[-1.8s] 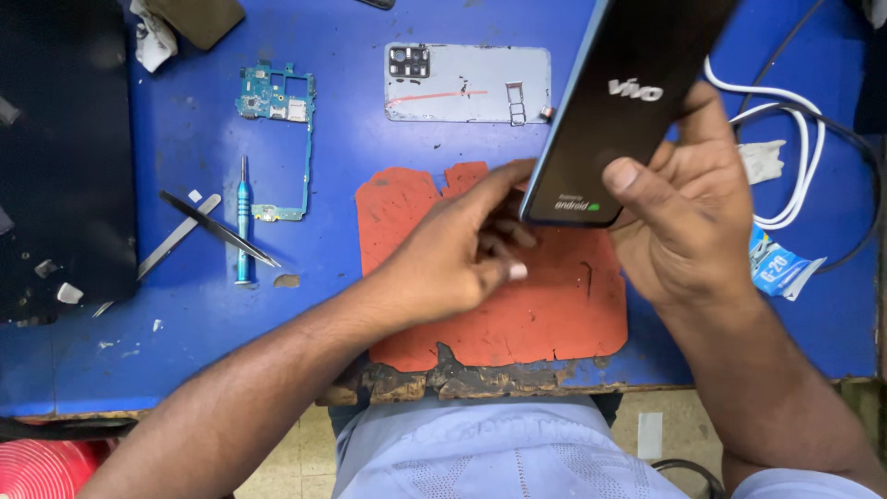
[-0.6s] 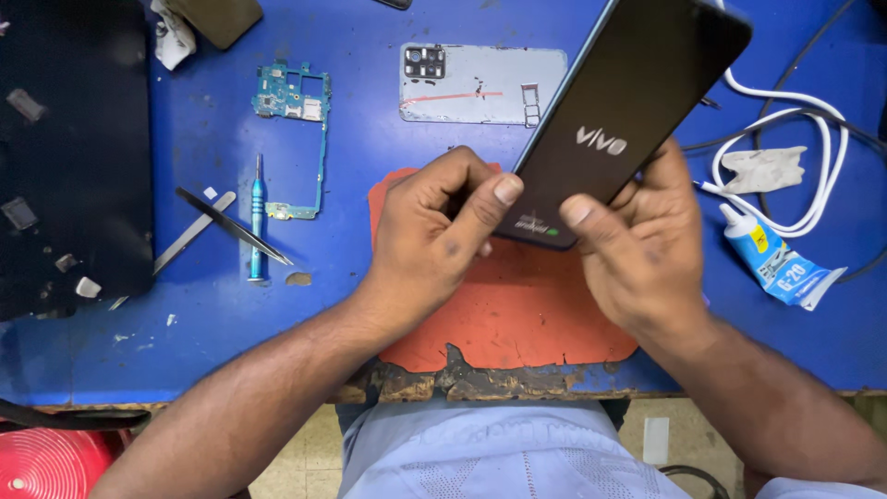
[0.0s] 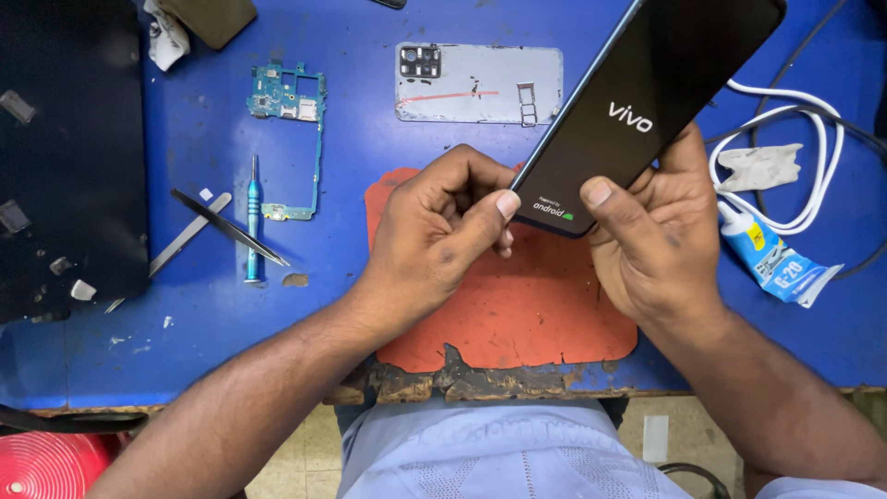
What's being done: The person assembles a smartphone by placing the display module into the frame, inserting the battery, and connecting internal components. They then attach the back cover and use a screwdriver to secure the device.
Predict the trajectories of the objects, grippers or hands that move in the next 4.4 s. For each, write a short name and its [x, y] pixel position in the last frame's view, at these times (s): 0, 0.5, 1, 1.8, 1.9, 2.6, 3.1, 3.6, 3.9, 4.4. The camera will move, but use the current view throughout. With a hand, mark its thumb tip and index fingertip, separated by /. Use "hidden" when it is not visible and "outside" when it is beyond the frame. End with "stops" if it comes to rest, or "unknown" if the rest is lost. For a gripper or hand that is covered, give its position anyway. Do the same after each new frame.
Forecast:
Vivo smartphone with open back: [635, 108] [578, 169] [511, 199] [503, 203] [510, 206] [537, 222] [518, 216] [510, 234] [523, 223] [477, 280]
left hand: [507, 200]/[516, 194] [501, 183]/[450, 237] [315, 69]/[368, 98] [473, 170]/[467, 127] [481, 178]/[479, 134] [522, 221]/[527, 182] [485, 208]/[479, 163] [465, 228]/[473, 186] [378, 136]/[382, 56] [374, 108]/[386, 61]
right hand: [594, 184]/[634, 101] [543, 242]/[570, 171] [518, 265]/[510, 196] [521, 259]/[509, 202] [538, 247]/[531, 185] [591, 213]/[608, 188] [579, 265]/[540, 166] [598, 320]/[547, 237] [553, 305]/[544, 224] [504, 335]/[473, 273]

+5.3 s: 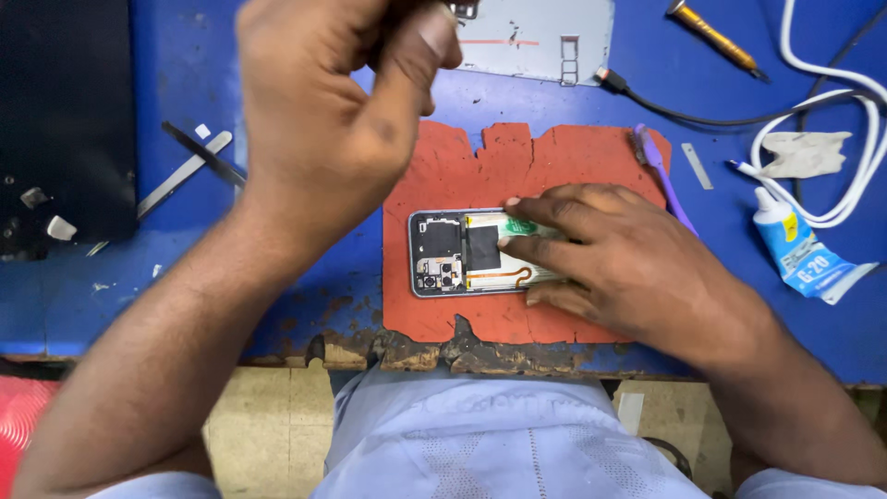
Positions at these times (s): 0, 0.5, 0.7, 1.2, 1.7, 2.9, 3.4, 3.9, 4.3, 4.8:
gold precision screwdriver: [717, 40] [705, 27] outside outside [677, 46] [629, 134] [646, 162] [522, 227] [516, 227] hidden
left hand: [406, 19]/[430, 44] [404, 35]/[420, 54] [443, 58]/[444, 55] [452, 92]/[460, 63] [496, 139]/[495, 88] [513, 155]/[514, 142] [472, 111]/[473, 99] [464, 106]/[465, 96] [468, 108]/[466, 99] [478, 123]/[460, 112]
right hand: [535, 308]/[509, 248] [724, 35]/[718, 7] [744, 10]/outside outside [638, 66]/outside [607, 139]/[696, 101] [611, 167]/[689, 140] [518, 240]/[532, 225] [500, 234]/[525, 210] [494, 242]/[492, 224]

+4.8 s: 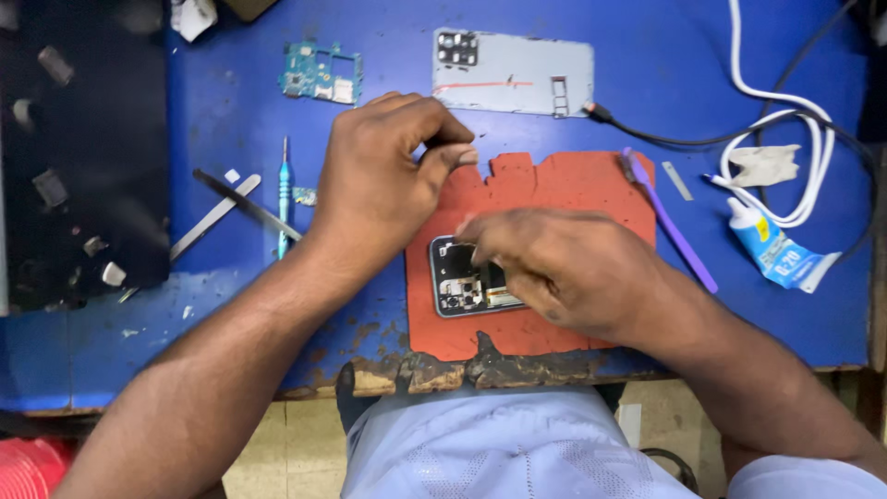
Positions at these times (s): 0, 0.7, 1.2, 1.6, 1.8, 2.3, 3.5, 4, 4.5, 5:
gold precision screwdriver: hidden hidden hidden [599, 175] [612, 181] [592, 202] [527, 299] hidden hidden hidden
left hand: [474, 152]/[458, 143] [472, 155]/[462, 142] [479, 163]/[461, 147] [494, 182]/[451, 165] [511, 199]/[464, 174] [510, 206]/[461, 184] [417, 135]/[432, 137] [422, 142]/[439, 145] [429, 144]/[446, 142] [425, 153]/[447, 152]
right hand: [495, 258]/[494, 242] [490, 261]/[486, 232] [495, 266]/[488, 244] [566, 188]/[615, 142] [581, 184]/[653, 154] [551, 203]/[627, 178] [514, 301]/[534, 301] [502, 310]/[504, 290] [502, 320]/[498, 303] [498, 307]/[485, 288]

